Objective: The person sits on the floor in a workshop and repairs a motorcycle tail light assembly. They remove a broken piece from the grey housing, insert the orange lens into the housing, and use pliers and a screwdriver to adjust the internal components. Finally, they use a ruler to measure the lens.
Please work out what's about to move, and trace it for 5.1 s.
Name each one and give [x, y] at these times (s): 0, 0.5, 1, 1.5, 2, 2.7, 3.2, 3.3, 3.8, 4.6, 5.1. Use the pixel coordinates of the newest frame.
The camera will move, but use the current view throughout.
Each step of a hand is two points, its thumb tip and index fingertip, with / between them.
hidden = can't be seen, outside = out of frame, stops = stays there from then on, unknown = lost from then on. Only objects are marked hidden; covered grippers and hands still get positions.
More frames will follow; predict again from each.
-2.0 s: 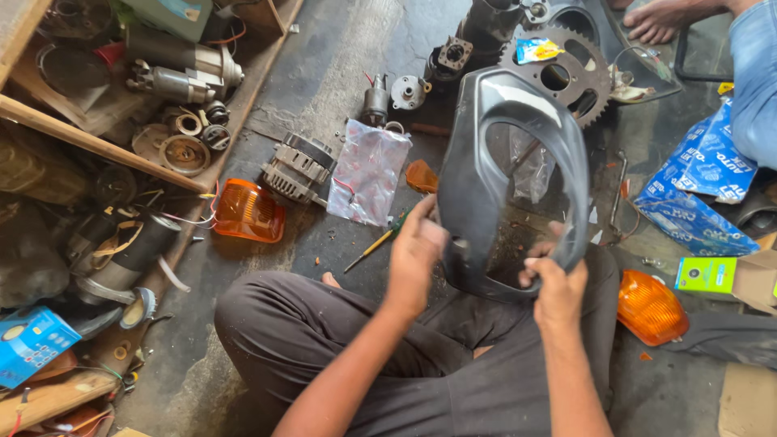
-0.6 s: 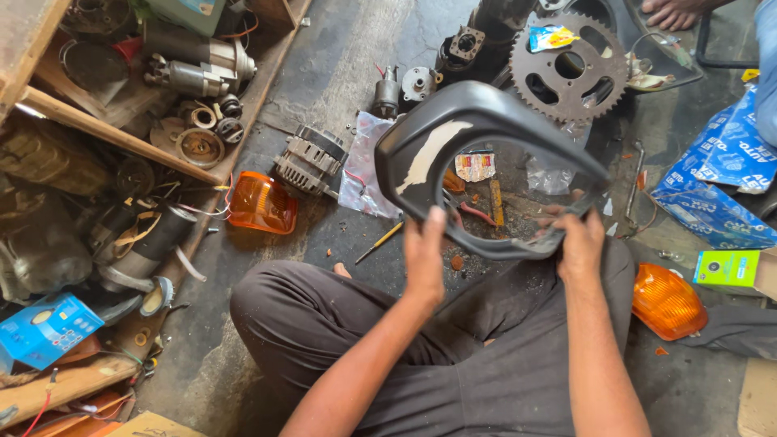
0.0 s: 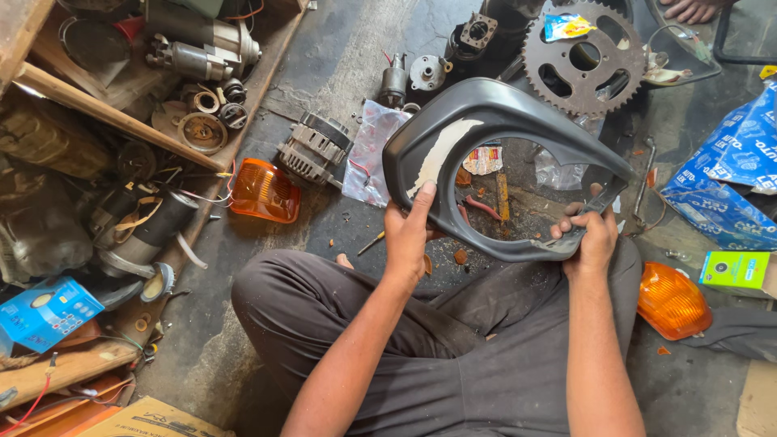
grey plastic light housing: [500, 168] [499, 167] [499, 169] [487, 184] [485, 213] [485, 216] [487, 214] [487, 215] [482, 229] [488, 254] [486, 251]
left hand: [428, 186]/[426, 181] [411, 195]/[425, 191] [413, 187]/[433, 197] [413, 174]/[376, 163] [413, 183]/[397, 165] [414, 185]/[392, 170] [420, 186]/[396, 169] [421, 185]/[396, 169] [421, 203]/[409, 181] [415, 245]/[435, 235] [413, 242]/[431, 230]
right hand: [579, 215]/[596, 179] [578, 214]/[593, 178] [579, 215]/[589, 179] [568, 215]/[575, 180] [560, 214]/[568, 181] [560, 214]/[568, 182] [563, 212]/[572, 180] [563, 212]/[572, 179] [565, 207]/[572, 176] [453, 265]/[453, 241] [448, 265]/[449, 248]

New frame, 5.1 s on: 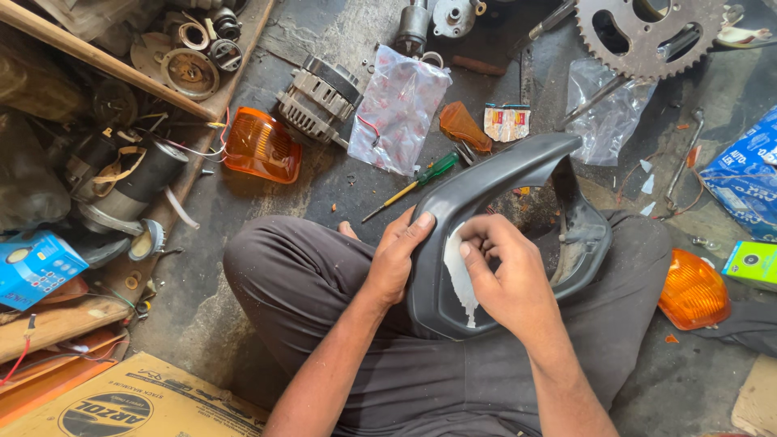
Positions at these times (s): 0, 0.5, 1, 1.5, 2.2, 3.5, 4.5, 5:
grey plastic light housing: [507, 233] [507, 234] [509, 232] [510, 233] [510, 233] [504, 241] [464, 300] [497, 300]
left hand: [426, 216]/[446, 203] [428, 219]/[448, 207] [429, 217]/[450, 207] [428, 217]/[447, 206] [428, 216]/[449, 205] [440, 227]/[450, 213] [437, 175]/[446, 169] [490, 161]/[506, 164]
right hand: [464, 246]/[467, 227] [466, 249]/[468, 225] [467, 247]/[471, 222] [461, 232]/[468, 224] [458, 234]/[476, 220] [647, 331]/[628, 326] [562, 326]/[553, 304] [653, 304]/[710, 252]

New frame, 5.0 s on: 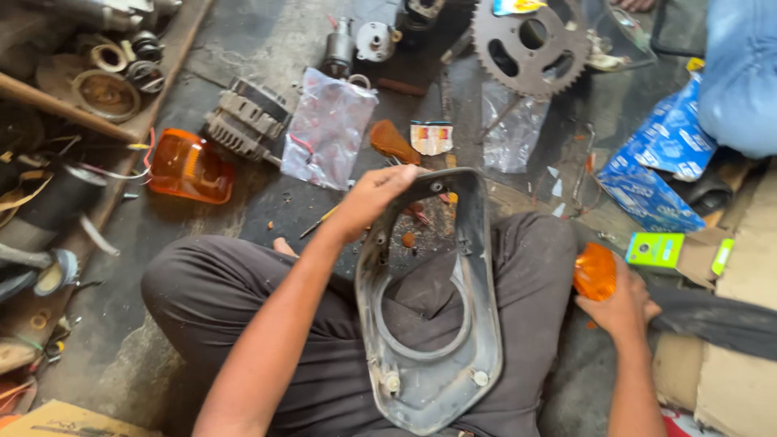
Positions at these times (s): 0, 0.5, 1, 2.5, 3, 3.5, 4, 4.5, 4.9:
grey plastic light housing: [429, 301] [431, 297] [422, 319] [430, 304] [431, 301] [429, 297] stops
orange lens with white backing: [596, 271] [629, 285] [454, 262] [436, 254] [432, 243] [426, 241] [426, 236] [424, 235] [432, 233]
left hand: [411, 171]/[428, 174] [413, 175]/[435, 189] [411, 173]/[433, 186] [418, 186]/[434, 183] [420, 193]/[433, 184] [424, 203]/[428, 183] [436, 200]/[440, 172] [440, 195]/[433, 173] [442, 194]/[436, 176]
right hand: [572, 295]/[611, 244] [692, 341]/[661, 246] [479, 272]/[469, 250] [457, 287]/[448, 268] [448, 275]/[446, 257] [445, 271]/[443, 253] [443, 265]/[442, 246] [444, 258]/[439, 241] [452, 266]/[455, 244]

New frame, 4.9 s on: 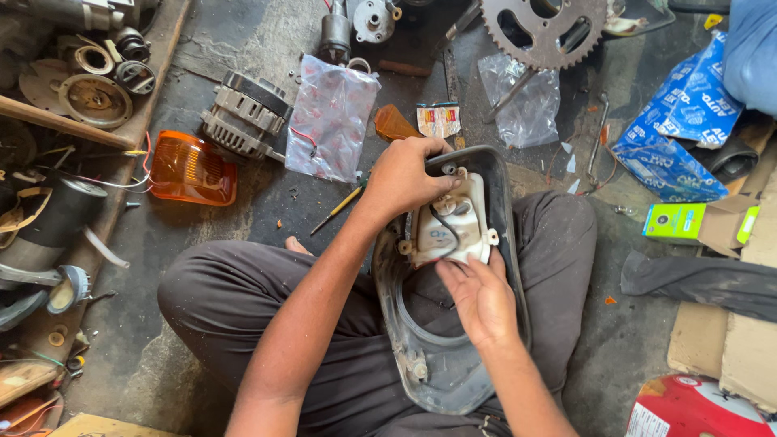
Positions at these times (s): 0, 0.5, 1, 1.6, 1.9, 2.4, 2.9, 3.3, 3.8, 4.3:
grey plastic light housing: [447, 286] [444, 287] [442, 285] [444, 293] [464, 290] [474, 299] [470, 299] [449, 287] [461, 282] [400, 149]
orange lens with white backing: [448, 222] [442, 226] [431, 222] [442, 225] [464, 222] [478, 238] [477, 240] [431, 226] [440, 213] [527, 274]
left hand: [457, 182]/[449, 163] [452, 193]/[444, 170] [439, 191]/[428, 166] [446, 214]/[438, 177] [440, 217]/[441, 175] [458, 237]/[458, 201] [458, 242]/[457, 204] [423, 193]/[428, 164] [419, 174]/[429, 149] [322, 108]/[309, 88]
right hand: [470, 254]/[471, 231] [494, 260]/[520, 233] [477, 231]/[473, 216] [486, 233]/[494, 210] [511, 230]/[521, 203] [519, 242]/[532, 213] [511, 239]/[526, 213] [463, 226]/[482, 191] [418, 224]/[479, 162] [568, 274]/[497, 203]

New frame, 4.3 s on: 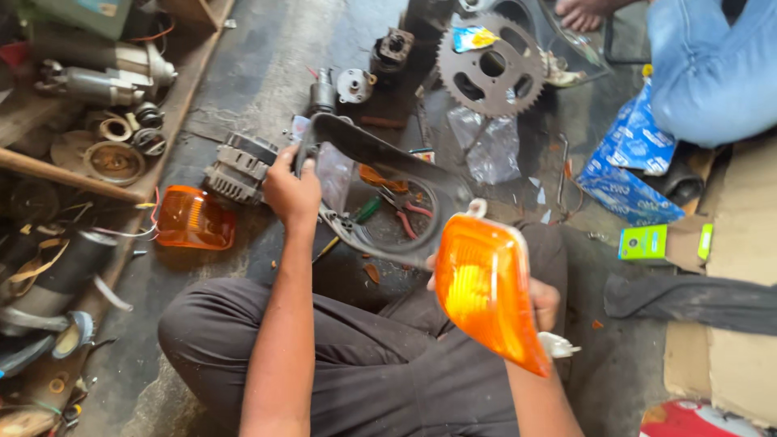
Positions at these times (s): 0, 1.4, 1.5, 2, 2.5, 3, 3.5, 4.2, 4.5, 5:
grey plastic light housing: [382, 191] [407, 193] stops
orange lens with white backing: [490, 289] [417, 338] [420, 345] [416, 326] [397, 276] [397, 233] [384, 204] [404, 233] [397, 240] [399, 240]
red-handled pliers: [403, 209] [394, 205] [402, 208] [493, 217] [490, 344] [471, 298] [412, 265] [409, 299] stops
green-handled screwdriver with yellow shaft: [346, 232] [346, 232] [346, 232] [346, 232] [346, 232] [346, 232] [346, 232] [346, 232] [346, 232] [317, 242]
left hand: [311, 158]/[298, 143] [440, 379]/[419, 282] [437, 385]/[422, 287] [442, 363]/[414, 273] [415, 305]/[419, 261] [407, 261]/[431, 235] [426, 271]/[447, 277] [420, 279]/[420, 309] [419, 285]/[425, 313] [413, 280]/[415, 312]
right hand: [523, 285]/[460, 228] [397, 217]/[409, 198] [396, 217]/[412, 192] [496, 210]/[473, 194] [513, 378]/[498, 364] [486, 328]/[480, 326] [415, 295]/[426, 285] [439, 220]/[438, 214] [365, 196]/[338, 187] [356, 193]/[363, 200]

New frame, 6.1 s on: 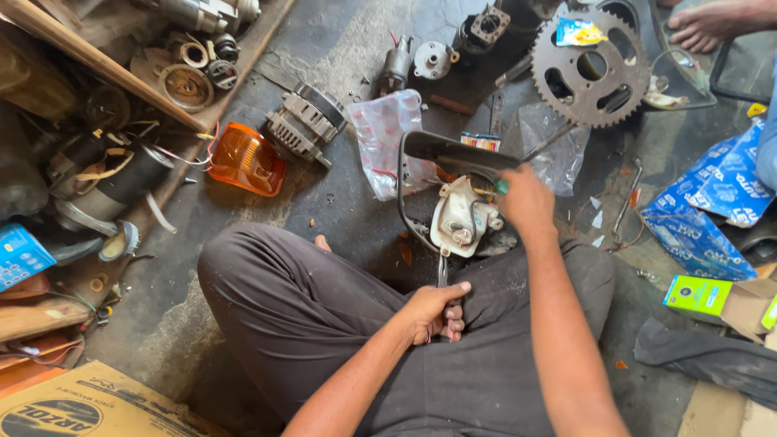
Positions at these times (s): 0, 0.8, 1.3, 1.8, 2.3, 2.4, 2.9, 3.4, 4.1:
green-handled screwdriver with yellow shaft: [490, 189] [537, 306] [530, 307] [558, 289] [548, 285] [544, 286] [523, 290] [539, 254] [539, 252]
left hand: [472, 281]/[453, 301] [461, 269]/[473, 300] [469, 278]/[457, 301] stops
right hand: [497, 194]/[493, 170] [559, 308]/[566, 306] [552, 300]/[561, 297] [670, 282]/[642, 274] [640, 261]/[613, 255] [634, 258]/[606, 252] [598, 274]/[554, 289] [645, 262]/[571, 269] [649, 265]/[577, 255]

